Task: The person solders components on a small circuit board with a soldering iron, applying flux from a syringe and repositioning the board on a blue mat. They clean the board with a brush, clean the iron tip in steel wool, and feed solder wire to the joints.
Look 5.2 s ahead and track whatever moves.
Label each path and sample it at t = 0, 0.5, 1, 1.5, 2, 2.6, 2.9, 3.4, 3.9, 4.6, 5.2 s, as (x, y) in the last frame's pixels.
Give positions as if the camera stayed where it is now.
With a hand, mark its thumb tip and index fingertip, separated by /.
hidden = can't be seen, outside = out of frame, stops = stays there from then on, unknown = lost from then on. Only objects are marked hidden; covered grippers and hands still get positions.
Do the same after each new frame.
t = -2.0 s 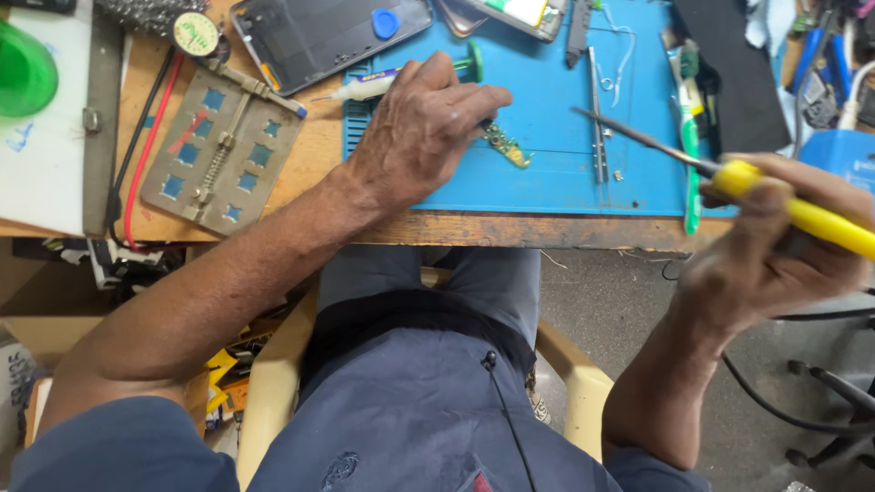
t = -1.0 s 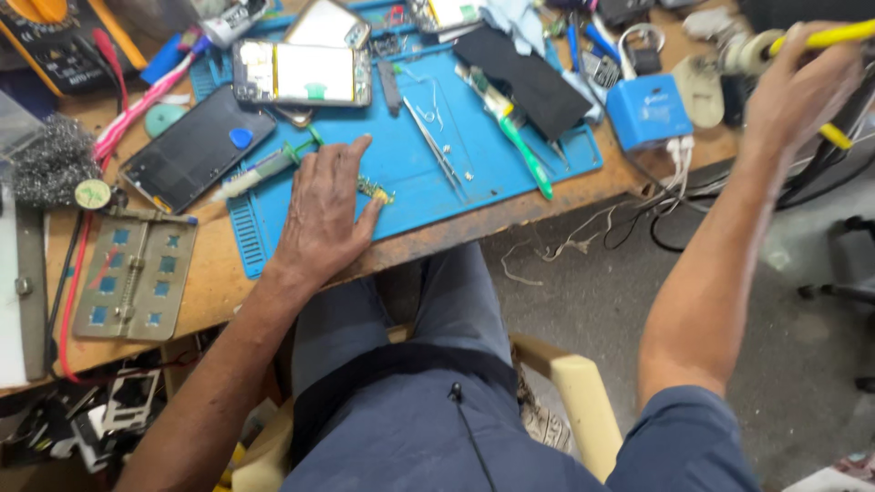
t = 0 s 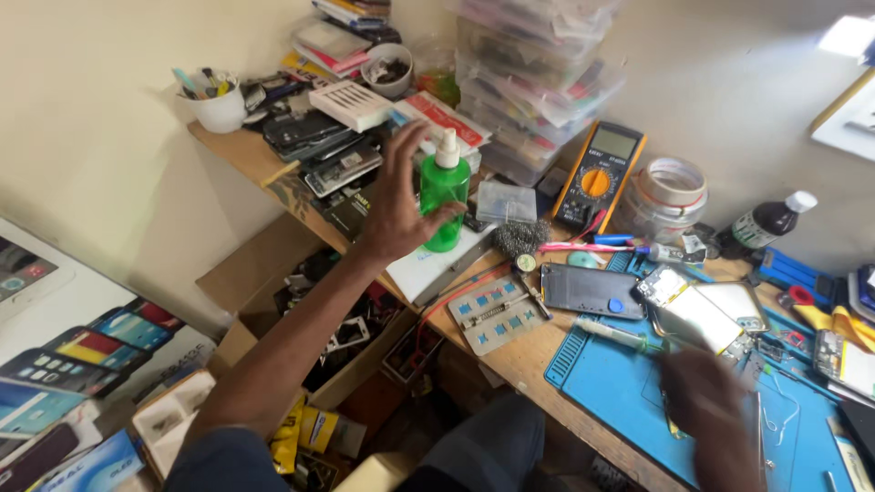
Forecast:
small green circuit board: (661, 414) (661, 414) (661, 414) (661, 414) (661, 414) (661, 414) (679, 413) (668, 405) (673, 396) (687, 398) (679, 407)
green and white toothbrush: (690, 342) (450, 206) (442, 207) (441, 209) (512, 303) outside (704, 478) outside (681, 462) (692, 463) (752, 462)
left hand: (472, 202)/(429, 118) (468, 170)/(444, 113) (467, 167)/(444, 111) (464, 167)/(441, 103) (443, 196)/(442, 171) (654, 443)/(691, 395) (653, 445)/(694, 371) (648, 445)/(701, 380) (667, 399)/(687, 388) (678, 394)/(697, 374) (667, 390)/(686, 370)
right hand: (686, 355)/(700, 318) (448, 233)/(468, 193) (443, 223)/(465, 188) (440, 225)/(458, 191) (501, 356)/(520, 317) outside outside/(711, 476) outside outside/(699, 462) outside/(723, 459) outside/(763, 468)

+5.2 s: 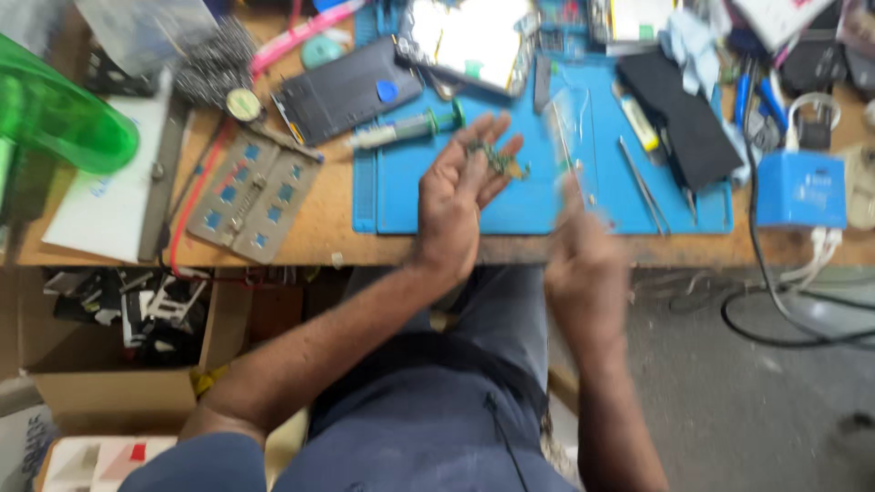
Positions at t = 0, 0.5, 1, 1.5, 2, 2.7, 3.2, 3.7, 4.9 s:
yellow-handled soldering iron: hidden hidden hidden hidden hidden outside outside (823, 277) (610, 187)
green and white toothbrush: (570, 167) (621, 169) (632, 169) stops
left hand: (481, 151)/(491, 115) (489, 151)/(498, 135) (486, 194)/(465, 163) (473, 167)/(470, 145) (476, 159)/(471, 139) (441, 204)/(427, 163) (428, 207)/(413, 169) (454, 206)/(451, 191) (467, 164)/(464, 150)
right hand: (565, 228)/(578, 174) (589, 196)/(590, 176) (579, 183)/(586, 166) (579, 181)/(585, 168) (579, 183)/(588, 169) (829, 234)/(849, 217) outside (862, 332)/outside (630, 197)/(643, 188)

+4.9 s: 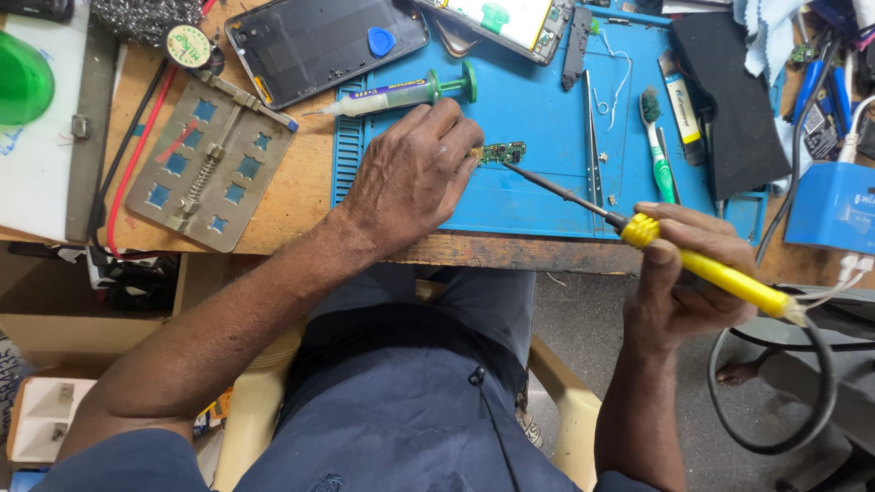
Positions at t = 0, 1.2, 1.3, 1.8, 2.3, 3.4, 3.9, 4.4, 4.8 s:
yellow-handled soldering iron: (643, 231) (603, 181) (603, 178) (603, 176) (615, 143) (632, 136) (619, 132) stops
small green circuit board: (496, 153) (480, 163) stops
right hand: (663, 242)/(679, 228) (623, 172)/(636, 154) (623, 168)/(634, 156) (620, 165)/(633, 157) (638, 129)/(642, 119) (660, 122)/(665, 119) (643, 128)/(647, 113) stops

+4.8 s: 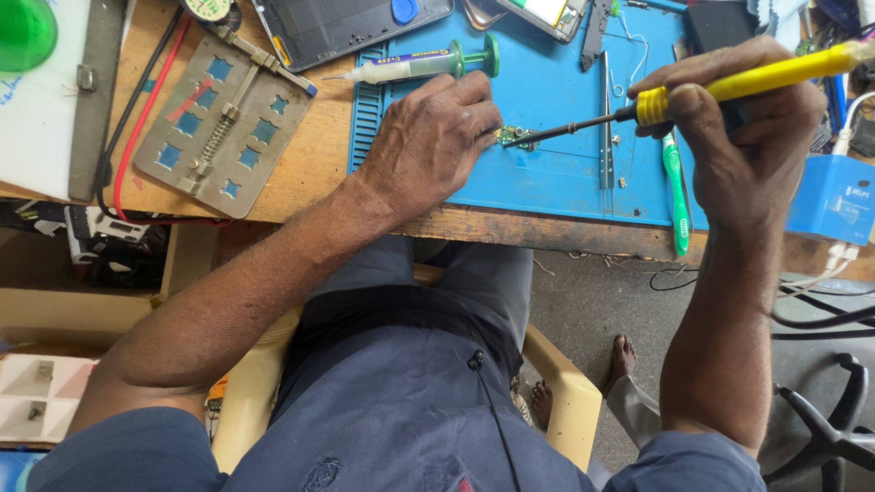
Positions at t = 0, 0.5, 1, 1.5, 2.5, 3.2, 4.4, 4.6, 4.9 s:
yellow-handled soldering iron: (656, 105) (666, 112) (660, 113) (661, 122) (666, 129) (660, 133) stops
right hand: (689, 100)/(687, 92) (693, 105)/(695, 100) (689, 101)/(686, 95) (686, 113)/(688, 105) (686, 117)/(696, 109) (683, 125)/(690, 114) stops

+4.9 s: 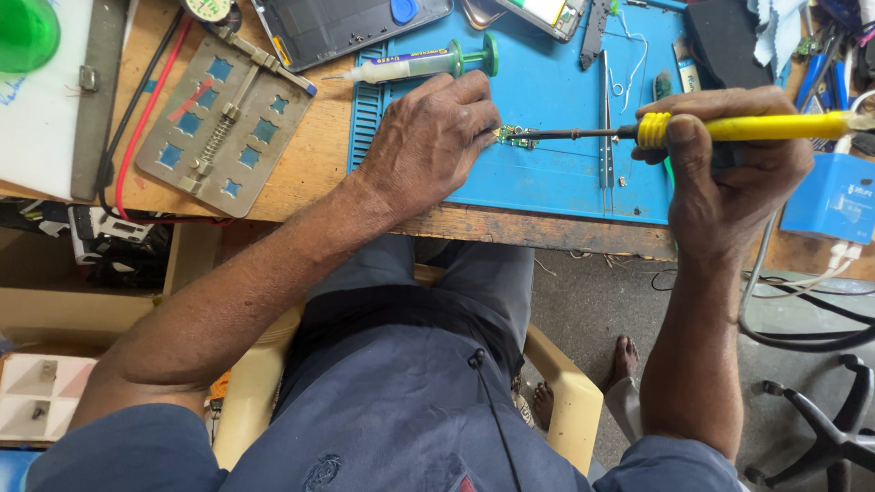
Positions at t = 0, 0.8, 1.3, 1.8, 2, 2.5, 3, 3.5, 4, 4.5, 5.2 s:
yellow-handled soldering iron: (658, 130) (654, 146) (699, 146) (789, 233) (786, 245) (742, 216) (660, 186) (624, 160) (620, 156) (629, 161) (621, 154)
left hand: (493, 137)/(487, 129) (493, 137)/(486, 128) (492, 136)/(486, 127) (491, 129)/(499, 111) (486, 149)/(550, 111) (480, 143)/(501, 105) (480, 138)/(477, 118) stops
right hand: (678, 122)/(684, 114) (670, 142)/(679, 130) (729, 145)/(735, 126) (836, 253)/(823, 244) (827, 262)/(816, 252) (779, 227)/(773, 222) (681, 191)/(698, 178) (637, 156)/(652, 148) (636, 147)/(653, 142) (647, 158)/(663, 151) (635, 152)/(655, 143)

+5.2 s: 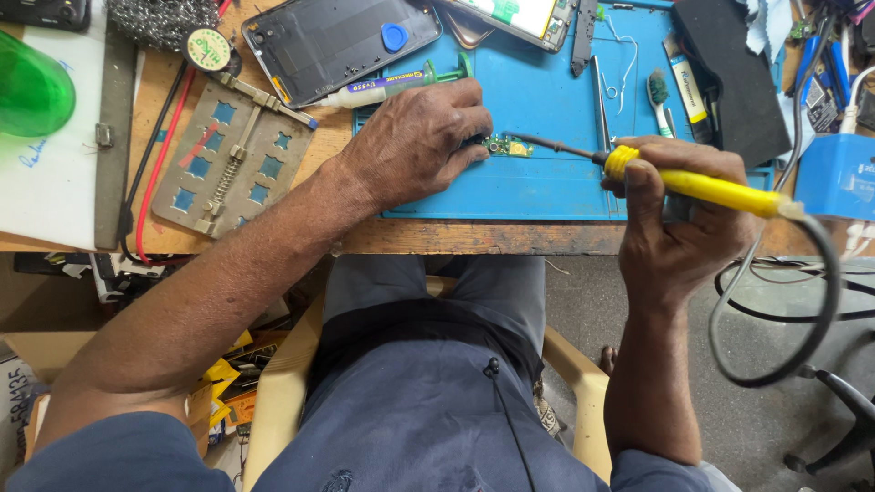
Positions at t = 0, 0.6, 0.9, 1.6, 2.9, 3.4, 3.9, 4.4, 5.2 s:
yellow-handled soldering iron: (626, 164) (627, 166) (631, 169) (636, 174) hidden hidden hidden outside hidden
green and white toothbrush: (667, 133) (667, 133) (667, 133) (667, 133) (667, 133) (667, 133) (667, 133) (663, 161) outside
left hand: (484, 158)/(477, 138) (485, 157)/(477, 139) (485, 153)/(477, 136) (484, 158)/(476, 142) (489, 142)/(497, 129) (509, 121)/(521, 117) (548, 104)/(555, 99) (417, 178)/(430, 136) unknown

